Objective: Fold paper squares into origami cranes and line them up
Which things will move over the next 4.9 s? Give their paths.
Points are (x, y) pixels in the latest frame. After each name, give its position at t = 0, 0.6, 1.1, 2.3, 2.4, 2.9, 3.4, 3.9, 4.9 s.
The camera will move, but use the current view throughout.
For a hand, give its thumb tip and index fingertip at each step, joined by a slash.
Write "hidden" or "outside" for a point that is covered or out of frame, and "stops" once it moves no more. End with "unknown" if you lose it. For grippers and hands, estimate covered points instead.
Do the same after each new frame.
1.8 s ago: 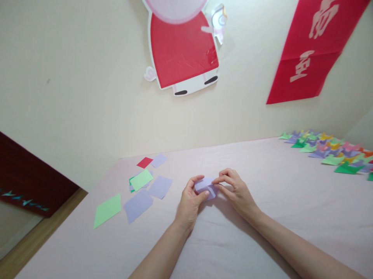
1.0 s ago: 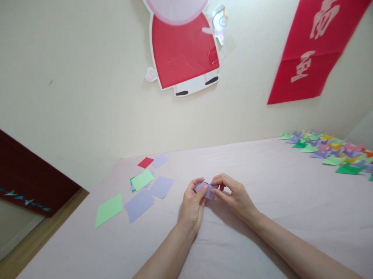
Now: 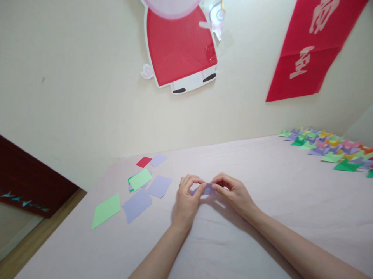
lavender folded origami paper: (208, 189) (209, 182) (211, 182) (210, 181) (210, 182) (215, 183) (211, 184) (211, 189) (208, 189)
left hand: (205, 183)/(205, 186) (203, 182)/(203, 187) (208, 187)/(206, 191) (205, 185)/(208, 187) (205, 184)/(206, 188) (207, 187)/(209, 190) (205, 187)/(206, 188) (207, 185)/(208, 188) (213, 191)/(214, 191)
right hand: (212, 185)/(212, 187) (216, 181)/(220, 186) (215, 186)/(210, 181) (211, 188)/(211, 174) (210, 189)/(210, 174) (212, 186)/(211, 172) (211, 189)/(210, 186) (212, 185)/(216, 188) (211, 185)/(213, 186)

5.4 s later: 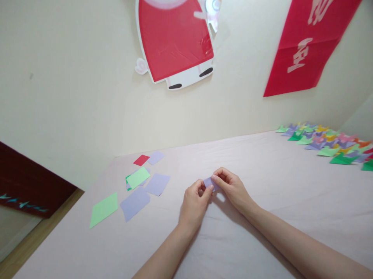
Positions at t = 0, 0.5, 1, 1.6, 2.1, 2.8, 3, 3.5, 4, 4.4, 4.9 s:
lavender folded origami paper: (210, 184) (211, 186) (217, 190) stops
left hand: (213, 185)/(212, 192) (212, 187)/(211, 199) (216, 205)/(221, 197) (217, 210)/(221, 193) (217, 212)/(221, 199) (215, 209)/(222, 196) (216, 210)/(223, 197) (216, 210)/(223, 198) (217, 211)/(223, 198) (216, 209)/(222, 200) (218, 220)/(220, 201)
right hand: (212, 176)/(216, 181) (210, 179)/(214, 185) (216, 183)/(214, 181) (227, 191)/(221, 184) (222, 187)/(222, 191) (216, 187)/(219, 188) (217, 187)/(220, 188) (217, 186)/(220, 186) (221, 190)/(217, 183) (221, 184)/(216, 181) (220, 194)/(214, 181)

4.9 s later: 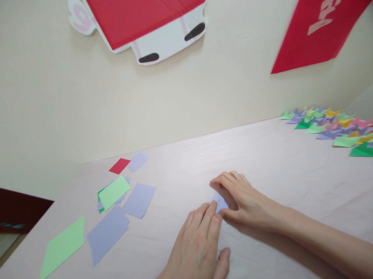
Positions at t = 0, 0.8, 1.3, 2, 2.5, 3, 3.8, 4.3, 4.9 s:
left hand: (222, 249)/(222, 219) (215, 217)/(218, 207) (214, 214)/(216, 207) (209, 202)/(211, 208) (207, 203)/(213, 208) (207, 203)/(214, 208) (206, 206)/(214, 204) stops
right hand: (222, 211)/(212, 191) (228, 204)/(221, 206) (226, 202)/(220, 205) (224, 200)/(223, 205) (221, 197)/(223, 202) (222, 198)/(223, 202) (220, 198)/(216, 204) (220, 202)/(216, 201) (227, 198)/(215, 200)

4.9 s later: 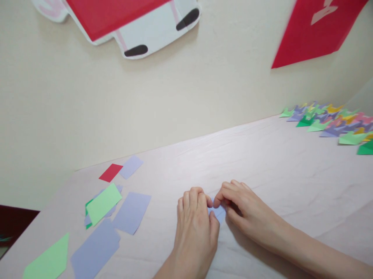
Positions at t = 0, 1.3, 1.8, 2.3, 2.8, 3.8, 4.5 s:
lavender folded origami paper: (217, 211) (215, 214) (219, 215) (214, 217) (210, 220) (205, 218) (204, 217)
left hand: (207, 215)/(215, 210) (204, 221)/(212, 209) (209, 215)/(215, 208) (207, 206)/(210, 204) (197, 240)/(214, 225) (202, 256)/(210, 230) (206, 252)/(212, 228)
right hand: (230, 207)/(217, 210) (229, 205)/(215, 206) (230, 220)/(219, 216) (225, 208)/(221, 214) (223, 223)/(215, 227) (214, 212)/(216, 219) (214, 212)/(216, 219)

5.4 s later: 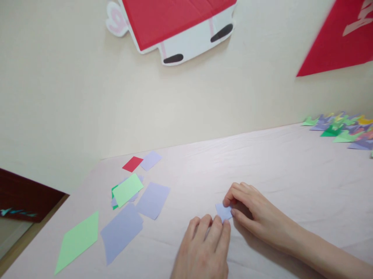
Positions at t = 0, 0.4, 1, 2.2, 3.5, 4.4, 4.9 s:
lavender folded origami paper: (224, 212) (224, 213) (227, 214) (231, 219) (233, 220) (233, 219) (236, 217)
left hand: (223, 241)/(228, 223) (216, 243)/(228, 220) (217, 242)/(228, 220) (241, 253)/(234, 216) (222, 219)/(228, 223) (223, 218)/(227, 218) (224, 217)/(228, 215)
right hand: (238, 210)/(229, 211) (239, 211)/(228, 210) (242, 211)/(227, 208) (249, 221)/(235, 220) (235, 213)/(240, 222) (238, 212)/(241, 220) (241, 210)/(238, 217)

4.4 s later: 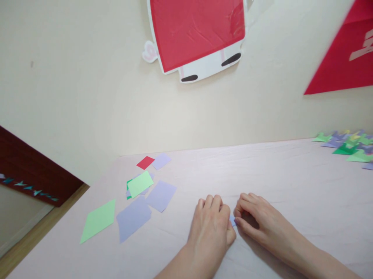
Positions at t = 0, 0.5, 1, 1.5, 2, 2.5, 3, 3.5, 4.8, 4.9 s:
lavender folded origami paper: (233, 221) (235, 220) (233, 220) (232, 219) (230, 222) (230, 223) (231, 223) (232, 224) (231, 215) (230, 213)
left hand: (224, 219)/(227, 219) (224, 218)/(228, 217) (222, 219)/(229, 219) (226, 218)/(228, 218) (223, 230)/(229, 221) (223, 233)/(230, 223) (221, 232)/(228, 222) (223, 235)/(230, 222) (229, 207)/(228, 210) (228, 211)/(229, 211)

